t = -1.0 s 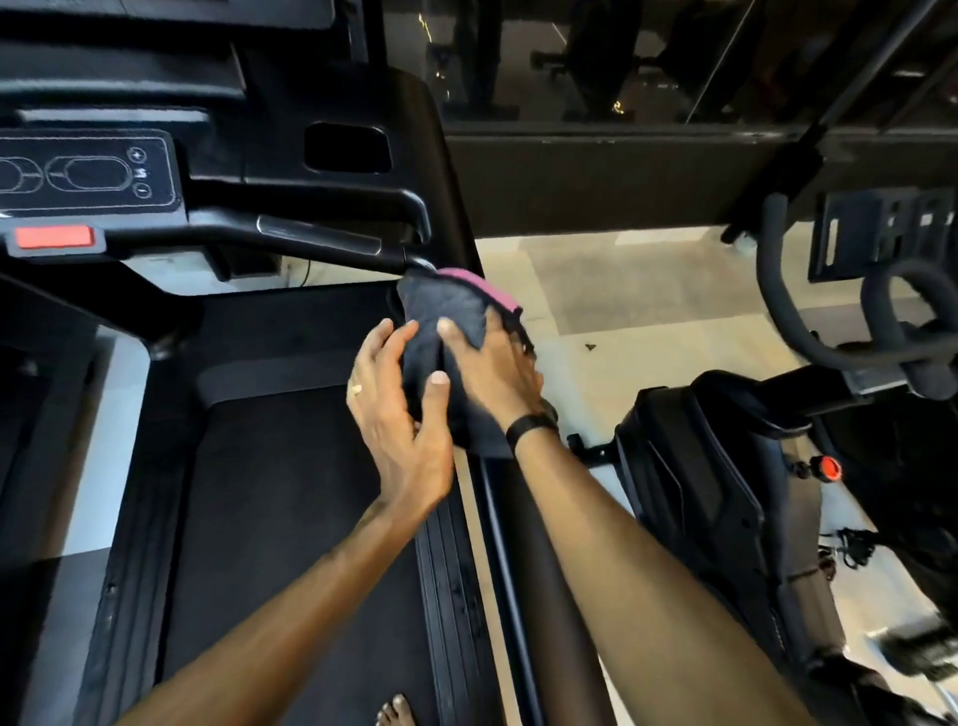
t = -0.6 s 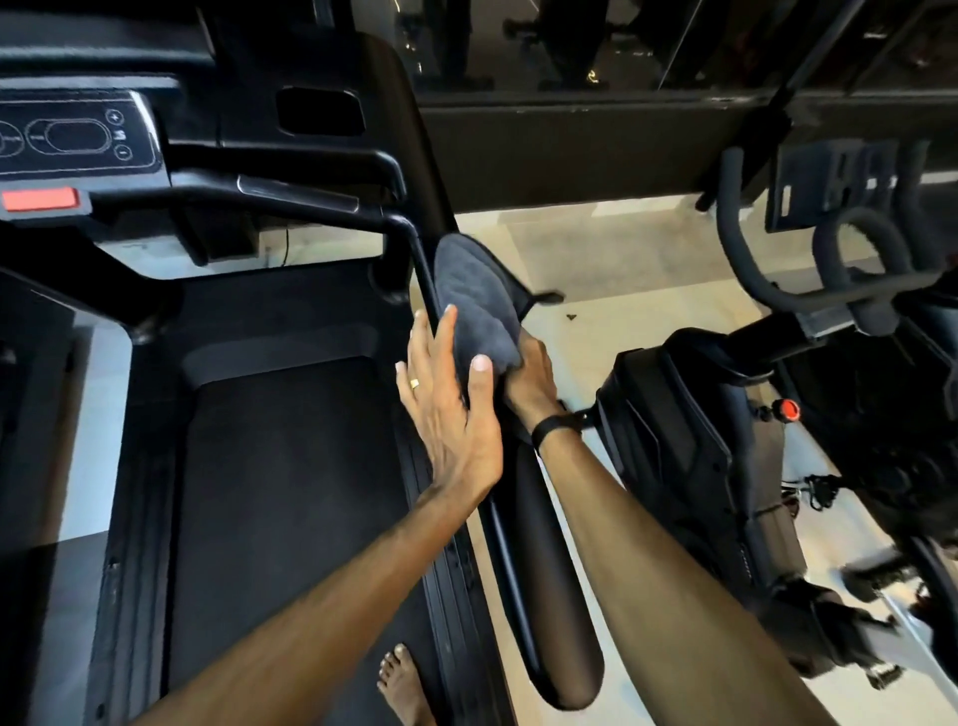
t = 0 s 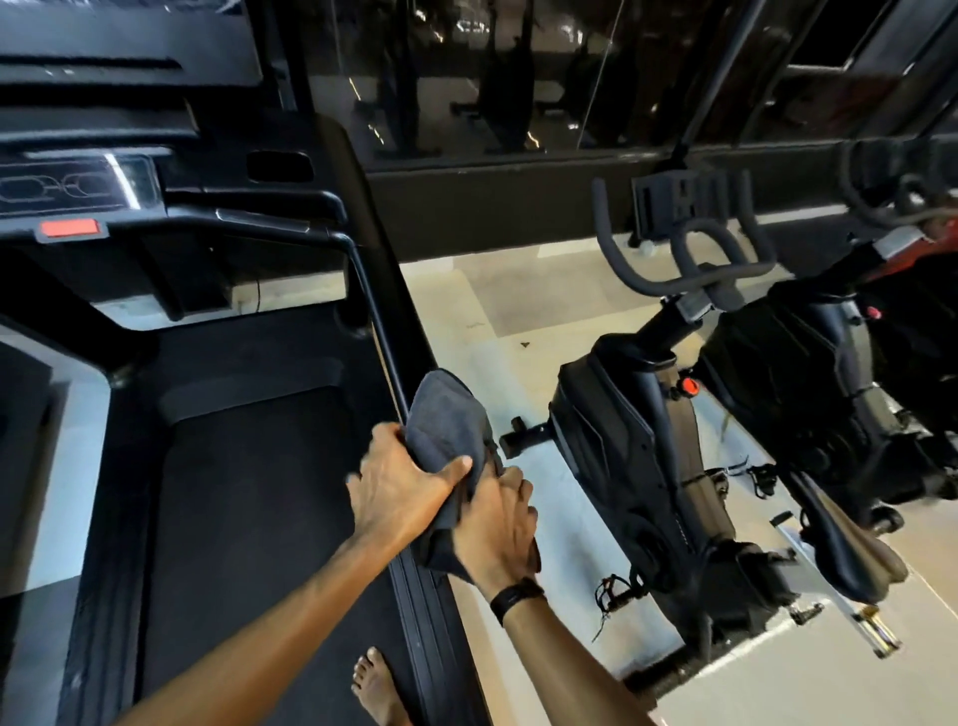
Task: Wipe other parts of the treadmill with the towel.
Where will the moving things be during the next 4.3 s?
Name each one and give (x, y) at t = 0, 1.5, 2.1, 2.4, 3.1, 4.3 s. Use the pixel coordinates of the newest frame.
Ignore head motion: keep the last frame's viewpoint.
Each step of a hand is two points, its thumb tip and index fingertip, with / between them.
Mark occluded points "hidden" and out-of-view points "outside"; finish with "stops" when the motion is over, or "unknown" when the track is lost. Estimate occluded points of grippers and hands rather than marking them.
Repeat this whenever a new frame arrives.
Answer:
gray towel with pink underside: (451, 457) (44, 272) outside outside outside hidden
left hand: (462, 461)/(408, 441) outside outside outside outside unknown
right hand: (458, 484)/(478, 454) (92, 177)/(124, 177) (19, 210)/(42, 224) (5, 204)/(29, 214) outside unknown

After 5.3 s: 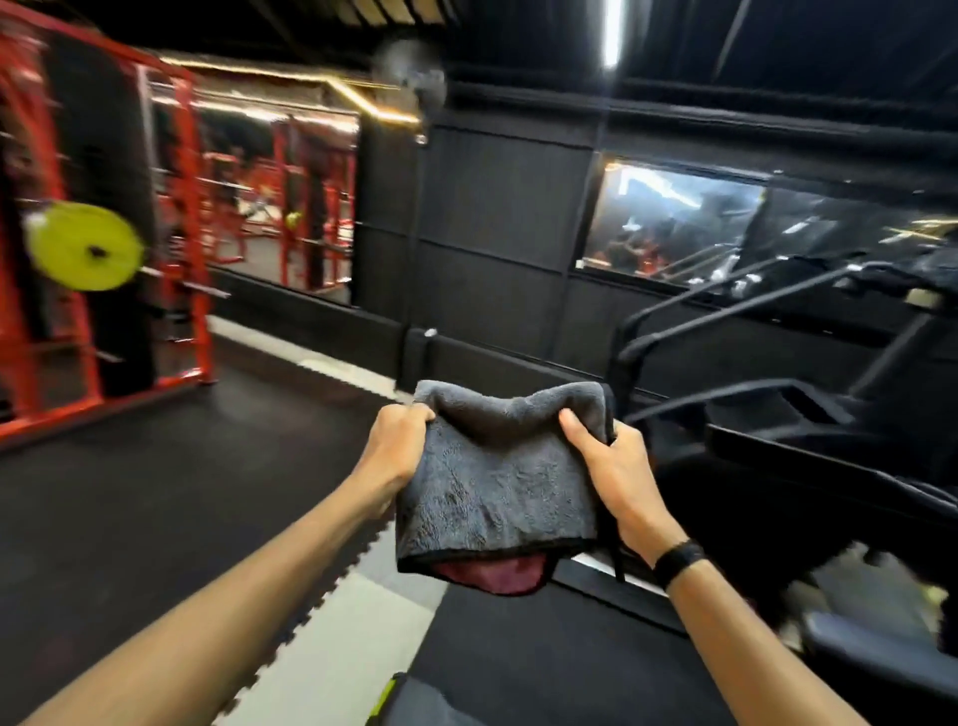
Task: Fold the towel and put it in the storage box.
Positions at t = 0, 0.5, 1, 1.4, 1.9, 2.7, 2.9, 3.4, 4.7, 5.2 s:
gray towel with pink underside: (501, 479) (230, 450) outside outside outside outside outside outside outside outside
left hand: (436, 406)/(439, 434) (123, 381)/(105, 411) outside outside outside outside outside outside outside outside
right hand: (560, 413)/(556, 428) (287, 355)/(289, 384) outside outside outside outside outside outside outside outside

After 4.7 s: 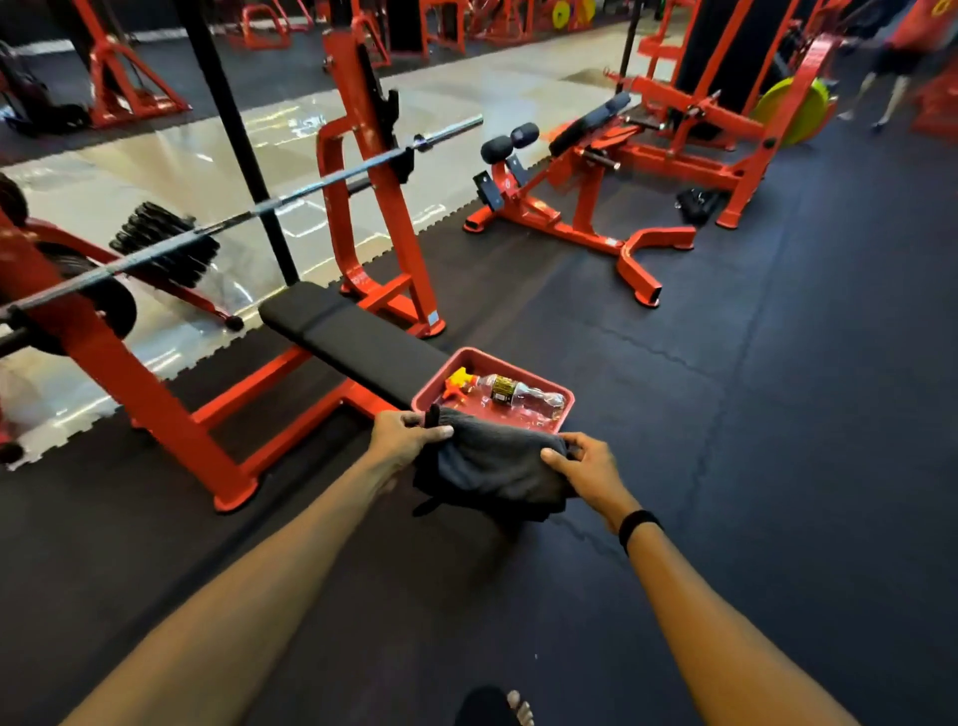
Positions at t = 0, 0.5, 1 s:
gray towel with pink underside: (491, 464) (495, 391) (506, 372)
left hand: (452, 436)/(441, 433) (472, 363)/(459, 365) (486, 342)/(474, 357)
right hand: (541, 455)/(548, 443) (532, 391)/(542, 381) (535, 367)/(552, 368)

